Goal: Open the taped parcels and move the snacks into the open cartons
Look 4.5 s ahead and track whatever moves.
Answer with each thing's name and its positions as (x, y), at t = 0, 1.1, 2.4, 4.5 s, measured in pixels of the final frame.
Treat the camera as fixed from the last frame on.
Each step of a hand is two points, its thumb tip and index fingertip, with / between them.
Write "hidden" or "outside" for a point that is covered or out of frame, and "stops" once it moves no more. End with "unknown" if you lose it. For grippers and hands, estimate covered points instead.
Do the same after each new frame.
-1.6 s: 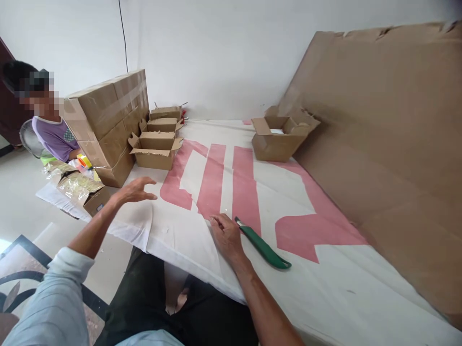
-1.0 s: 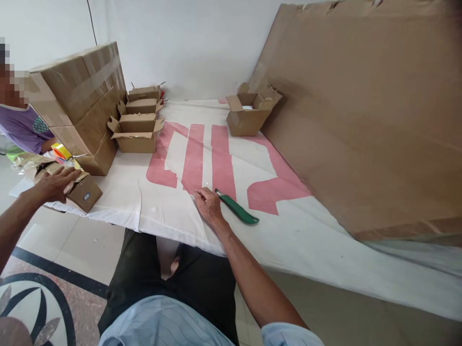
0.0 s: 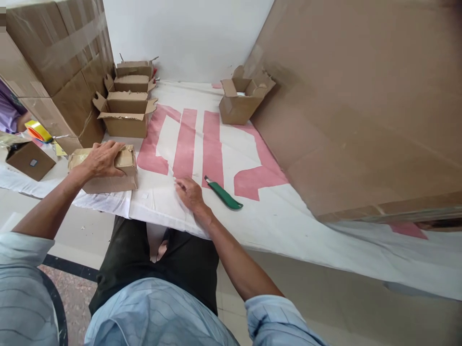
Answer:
taped brown cardboard parcel: (105, 170) (107, 168) (107, 168) (116, 174)
left hand: (124, 174)/(126, 149) (133, 196)/(135, 194) (138, 203)/(138, 208) (83, 165)/(96, 168)
right hand: (175, 185)/(172, 186) (146, 189)/(147, 196) (150, 195)/(146, 197) (153, 199)/(150, 195)

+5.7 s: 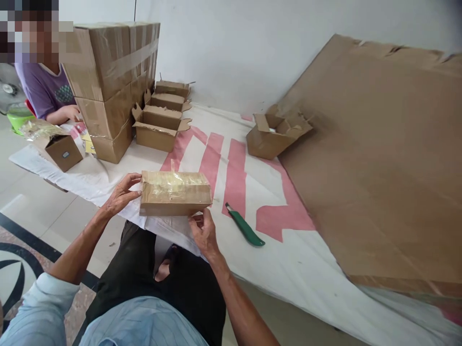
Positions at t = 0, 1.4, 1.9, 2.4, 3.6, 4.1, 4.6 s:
strip of clear packing tape: hidden hidden hidden hidden (185, 186) (197, 189) (195, 203)
right hand: (189, 216)/(193, 211) (210, 205)/(217, 189) (200, 209)/(201, 193) (198, 207)/(192, 215) (200, 189)/(195, 195) (228, 192)/(220, 197) (192, 197)/(189, 207)

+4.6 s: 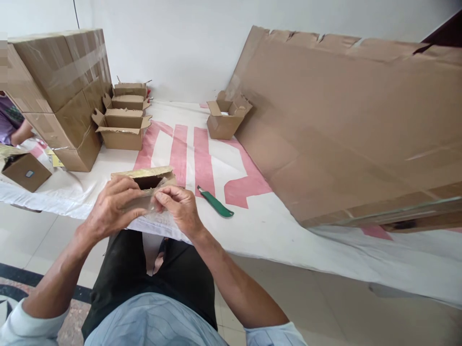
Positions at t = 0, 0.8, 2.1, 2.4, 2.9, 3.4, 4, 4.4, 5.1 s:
taped brown cardboard parcel: (144, 187) (147, 205) (142, 194) (143, 193) (144, 193) (144, 193) (145, 193) (145, 189) (146, 194)
strip of clear packing tape: (157, 197) (121, 267) hidden hidden hidden hidden hidden hidden hidden
left hand: (149, 207)/(146, 197) (117, 269)/(130, 257) (58, 225)/(48, 234) (54, 227)/(50, 231) (57, 204)/(59, 208) (107, 196)/(108, 188) (122, 194)/(115, 185) (129, 209)/(125, 168) (127, 226)/(118, 180)
right hand: (151, 192)/(154, 201) (112, 266)/(122, 271) (158, 199)/(153, 191) (160, 199)/(154, 191) (162, 199)/(156, 192) (163, 203)/(156, 195) (160, 209)/(156, 203) (157, 214)/(153, 208) (215, 205)/(214, 205)

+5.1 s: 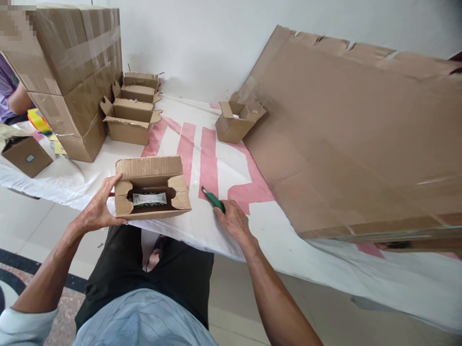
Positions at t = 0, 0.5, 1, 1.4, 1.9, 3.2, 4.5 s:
taped brown cardboard parcel: (151, 189) (150, 201) (151, 201) (156, 205) (157, 207) (150, 190) (150, 189)
green and white snack carton: (149, 200) (149, 200) (149, 200) (149, 200) (147, 205) (168, 162) (163, 128)
green utility knife: (215, 201) (201, 199) hidden hidden hidden (205, 200) (205, 200)
left hand: (130, 221)/(124, 173) (127, 207)/(124, 183) (127, 205)/(129, 188) (135, 207)/(135, 192) (143, 224)/(139, 185) (145, 190)/(139, 153) (155, 157)/(153, 125)
right hand: (217, 207)/(216, 207) (202, 203)/(203, 202) (171, 196)/(170, 177) (188, 184)/(175, 176) (157, 206)/(153, 203) (154, 167)/(149, 166) unknown

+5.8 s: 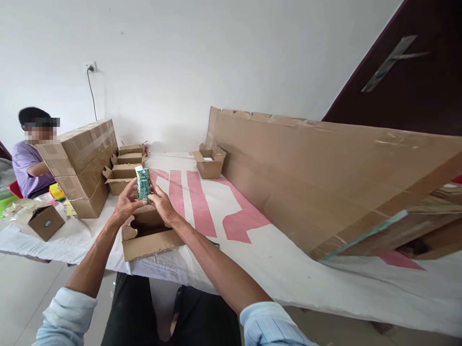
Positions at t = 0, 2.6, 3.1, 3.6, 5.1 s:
taped brown cardboard parcel: (150, 235) (151, 242) (151, 240) (151, 238) (125, 191)
green and white snack carton: (143, 184) (134, 196) (132, 193) (132, 193) hidden
left hand: (148, 203)/(141, 177) (131, 197)/(136, 195) (130, 195)/(134, 192) (129, 194)/(132, 192) (118, 199)/(121, 197)
right hand: (147, 196)/(142, 178) (174, 220)/(170, 229) unknown

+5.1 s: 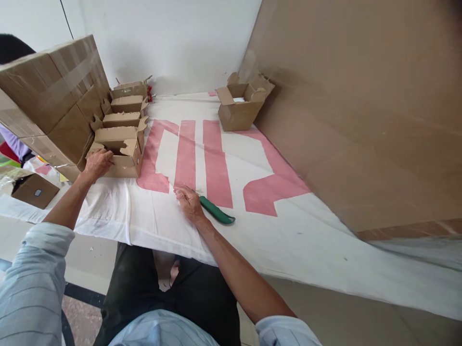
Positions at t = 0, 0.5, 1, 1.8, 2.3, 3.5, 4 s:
taped brown cardboard parcel: (30, 188) (30, 188) (30, 188) (27, 198) (32, 198) (125, 218) (155, 212)
left hand: (109, 164)/(113, 161) (108, 173)/(109, 157) (118, 205)/(112, 193) (27, 194)/(15, 195) (26, 189)/(27, 192) (101, 210)/(99, 206) (119, 217)/(117, 208)
right hand: (176, 191)/(170, 191) (176, 191)/(171, 192) (177, 193)/(172, 194) (177, 200)/(174, 200) (177, 199)/(174, 199) (173, 204)/(171, 203) (177, 207)/(177, 204)

